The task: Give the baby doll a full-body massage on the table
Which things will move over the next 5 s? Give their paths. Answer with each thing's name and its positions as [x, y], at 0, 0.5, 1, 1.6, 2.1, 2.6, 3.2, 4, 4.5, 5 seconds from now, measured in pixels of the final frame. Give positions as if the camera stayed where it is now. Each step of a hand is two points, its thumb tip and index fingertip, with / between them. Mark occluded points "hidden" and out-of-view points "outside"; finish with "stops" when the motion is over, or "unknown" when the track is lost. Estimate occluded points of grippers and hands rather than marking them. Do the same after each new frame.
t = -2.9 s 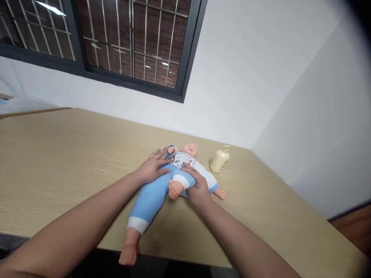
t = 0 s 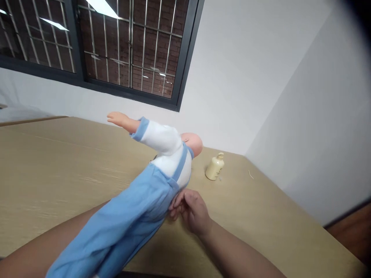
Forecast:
baby doll in blue overalls: [155, 185] [150, 183] [164, 191] [170, 193] [168, 193] [167, 191] [168, 192] [169, 194] [168, 194] [167, 201]
right hand: [186, 192]/[174, 206] [182, 188]/[166, 184] [182, 185]/[180, 178] unknown

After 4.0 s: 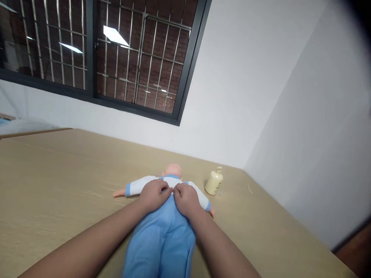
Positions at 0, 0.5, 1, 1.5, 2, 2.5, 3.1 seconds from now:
baby doll in blue overalls: [169, 207] [169, 207] [167, 215] [167, 213] [167, 212] stops
left hand: [171, 187]/[167, 193] [171, 188]/[168, 192] [171, 187]/[171, 186] [173, 189]/[173, 182] [173, 190]/[174, 179] [168, 184]/[167, 180] [163, 183]/[151, 196]
right hand: [177, 188]/[177, 194] [177, 190]/[174, 193] [176, 189]/[174, 186] [177, 187]/[176, 182] [176, 187]/[176, 179] [182, 186]/[181, 181] [176, 191]/[185, 179]

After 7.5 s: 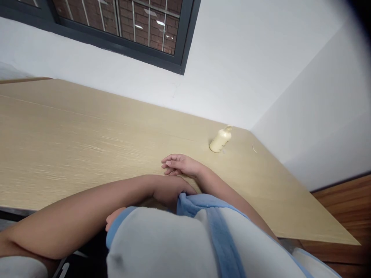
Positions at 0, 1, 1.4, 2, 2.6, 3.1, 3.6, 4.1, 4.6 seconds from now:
baby doll in blue overalls: [203, 239] [203, 235] [202, 235] [202, 235] [202, 234] [201, 234] [226, 239] [190, 183] [175, 160]
left hand: [185, 213]/[192, 205] [180, 210]/[186, 207] [182, 210]/[190, 209] [181, 210]/[188, 210] [182, 210]/[190, 210] [191, 218]/[209, 205] [203, 246]/[232, 225] unknown
right hand: [166, 163]/[163, 163] [166, 167]/[165, 171] [168, 162]/[164, 166] [173, 163]/[167, 169] [174, 163]/[168, 169] [174, 161]/[168, 166] [173, 158]/[170, 163] unknown

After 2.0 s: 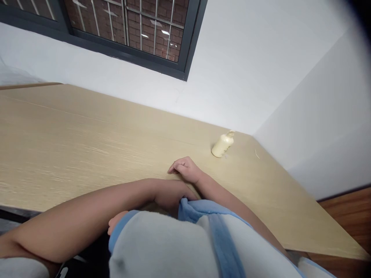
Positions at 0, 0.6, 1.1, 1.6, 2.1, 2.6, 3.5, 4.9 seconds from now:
baby doll in blue overalls: [204, 242] [204, 242] [203, 241] [229, 248] [192, 188] [178, 164] [175, 165] [175, 169]
left hand: [183, 216]/[189, 216] [183, 215]/[191, 216] [193, 224]/[211, 212] [205, 254]/[235, 232] unknown

